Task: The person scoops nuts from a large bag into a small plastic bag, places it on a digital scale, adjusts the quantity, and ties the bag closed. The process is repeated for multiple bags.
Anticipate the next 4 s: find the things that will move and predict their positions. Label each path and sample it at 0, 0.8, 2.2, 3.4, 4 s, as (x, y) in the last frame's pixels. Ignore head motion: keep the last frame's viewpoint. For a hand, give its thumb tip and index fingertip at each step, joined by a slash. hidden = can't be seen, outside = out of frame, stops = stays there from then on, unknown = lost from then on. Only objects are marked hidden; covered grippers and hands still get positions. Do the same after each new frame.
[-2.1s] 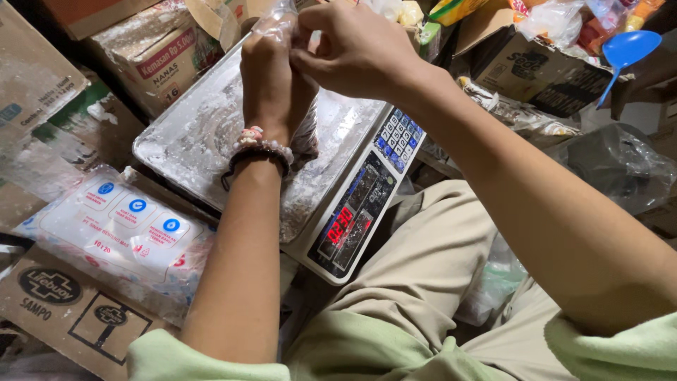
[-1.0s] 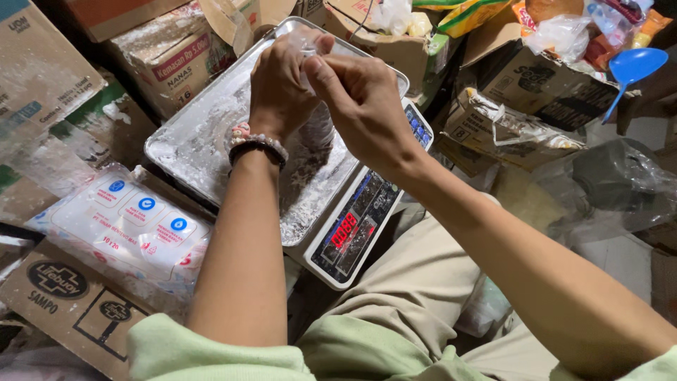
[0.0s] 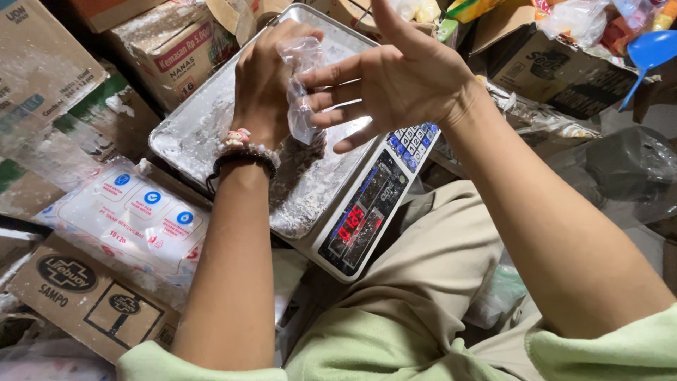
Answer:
small clear plastic bag of nuts: (301, 119) (308, 114) (299, 116) (312, 120) (315, 123)
left hand: (309, 43)/(315, 34) (313, 29)/(314, 34) (316, 35)/(320, 39) (349, 26)/(337, 45) (339, 50)/(330, 61)
right hand: outside/(303, 87) outside/(319, 10) (307, 28)/(343, 73) (332, 55)/outside (348, 56)/(354, 28)

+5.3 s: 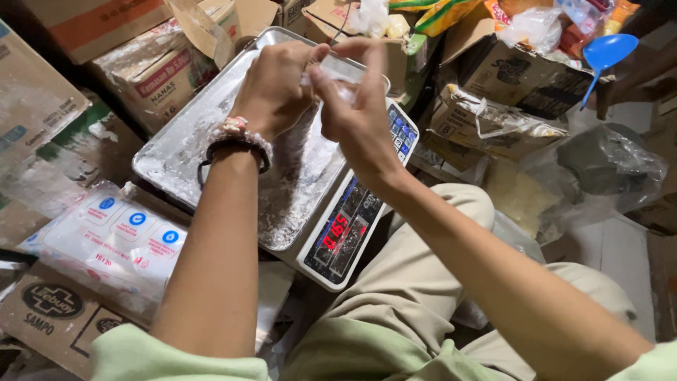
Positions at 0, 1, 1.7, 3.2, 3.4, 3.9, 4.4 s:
small clear plastic bag of nuts: (299, 132) (303, 119) (315, 135) (309, 124) (307, 127) (294, 127) (288, 128)
left hand: (317, 70)/(319, 60) (325, 66)/(321, 78) (342, 48)/(341, 69) (327, 76)/(319, 87) (321, 86)/(318, 87) (320, 64)/(299, 81) (319, 61)/(304, 67)
right hand: (321, 78)/(338, 58) (338, 21)/(337, 30) (349, 18)/(348, 20) (310, 22)/(309, 23) (292, 61)/(303, 57) (301, 38)/(301, 23) (297, 62)/(294, 38)

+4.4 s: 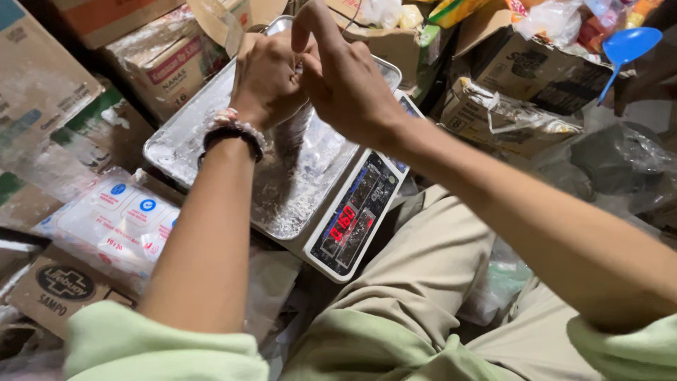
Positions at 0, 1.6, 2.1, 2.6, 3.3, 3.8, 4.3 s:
small clear plastic bag of nuts: (293, 127) (289, 115) (287, 120) (294, 119) (284, 98) (279, 103) (276, 112)
right hand: (302, 59)/(298, 34) (300, 51)/(295, 42) (300, 49)/(294, 50) (288, 41)/(274, 42) (299, 38)/(289, 54) (289, 81)/(283, 91) (285, 71)/(275, 88)

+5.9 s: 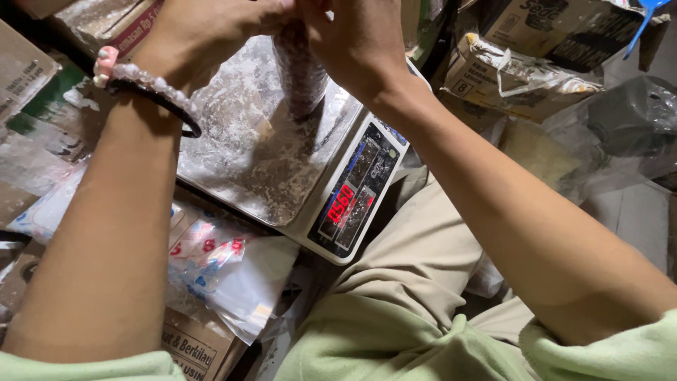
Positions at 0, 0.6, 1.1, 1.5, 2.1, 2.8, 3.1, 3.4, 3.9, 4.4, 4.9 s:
small clear plastic bag of nuts: (301, 68) (302, 69) (300, 71) (293, 76) (284, 82) (283, 78) (283, 77) (291, 80) (301, 82) (312, 78) (324, 85)
left hand: (282, 1)/(291, 12) (288, 0)/(287, 6) (287, 8)/(291, 16) (266, 9)/(270, 18) (261, 32)/(264, 40) (264, 28)/(265, 38) (272, 10)/(272, 21) (266, 21)/(278, 10) (302, 44)/(302, 18) (317, 46)/(315, 41) (330, 58)/(328, 44)

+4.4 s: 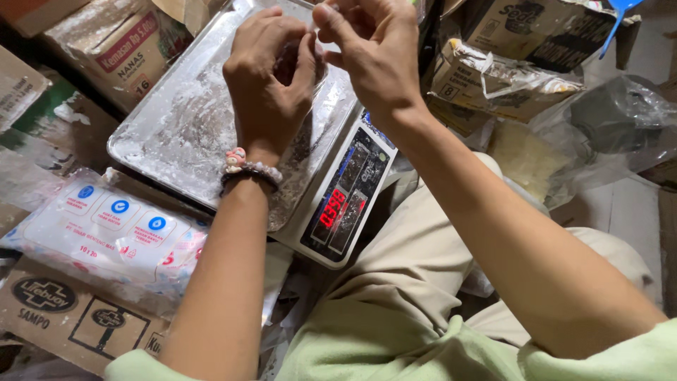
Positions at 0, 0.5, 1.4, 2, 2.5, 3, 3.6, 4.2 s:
small clear plastic bag of nuts: (301, 70) (313, 78) (312, 81) (328, 112) (388, 133) (483, 173) (616, 264) outside
left hand: (306, 38)/(304, 32) (320, 50)/(317, 35) (266, 60)/(282, 54) (294, 86)/(307, 69) (367, 108)/(381, 86) (491, 155)/(500, 133) (652, 259)/(657, 244) outside
right hand: (321, 10)/(320, 14) (366, 2)/(364, 20) (354, 66)/(336, 76) (362, 90)/(346, 95) (440, 119)/(417, 117) (548, 177)/(522, 169) outside/(653, 274) outside

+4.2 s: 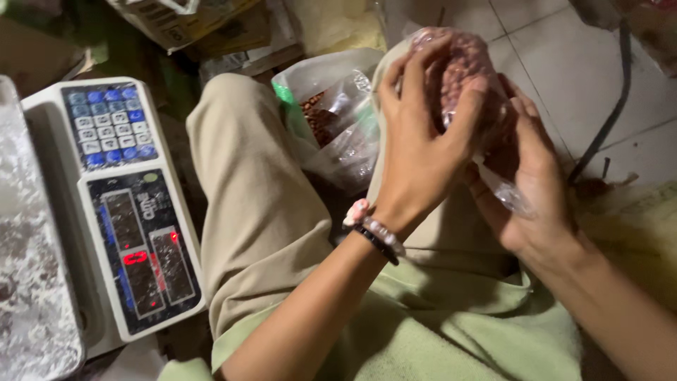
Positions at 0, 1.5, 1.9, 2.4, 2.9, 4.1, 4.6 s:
small clear plastic bag of nuts: (460, 87) (544, 126) (521, 125) hidden hidden hidden hidden
left hand: (480, 92)/(443, 52) (575, 139)/(562, 121) outside/(656, 208) (562, 80)/(546, 84) (348, 105)/(342, 99) (68, 376)/(71, 365) outside
right hand: (516, 104)/(487, 85) (575, 129)/(557, 123) (572, 125)/(559, 115) (560, 58)/(533, 52) (361, 85)/(334, 85) outside outside

